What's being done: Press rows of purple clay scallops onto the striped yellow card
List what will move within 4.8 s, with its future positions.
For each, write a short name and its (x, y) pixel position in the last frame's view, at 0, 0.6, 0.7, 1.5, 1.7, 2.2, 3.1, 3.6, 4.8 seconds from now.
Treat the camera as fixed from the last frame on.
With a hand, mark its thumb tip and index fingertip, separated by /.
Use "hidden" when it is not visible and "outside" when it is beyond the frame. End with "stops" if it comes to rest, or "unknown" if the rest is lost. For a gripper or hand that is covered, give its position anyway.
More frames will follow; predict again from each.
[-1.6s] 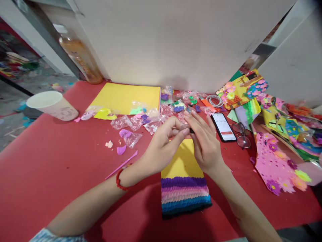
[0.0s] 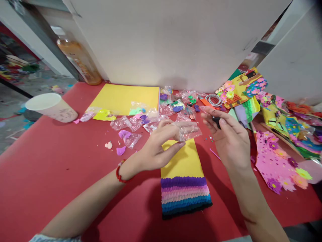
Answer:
black clay lump: (216, 121) (204, 128) (221, 121) (228, 122) (231, 121) (199, 120) (197, 119) (202, 126) (214, 127)
clear plastic wrapper: (188, 131) (188, 134) (189, 133) (193, 118) (188, 117) (184, 122) (185, 132) (185, 130) (192, 113)
left hand: (182, 141)/(178, 149) (177, 146)/(183, 156) (177, 146)/(182, 155) (180, 139)/(188, 128) (154, 109)/(191, 113) (158, 116)/(191, 114) (170, 116)/(195, 122) (179, 122)/(189, 131) (189, 123)/(191, 128)
right hand: (219, 121)/(211, 114) (210, 124)/(202, 111) (223, 121)/(217, 107) (233, 123)/(239, 100) (233, 129)/(249, 100) (207, 123)/(208, 97) (195, 126)/(197, 96) (206, 113)/(198, 118) (210, 127)/(206, 122)

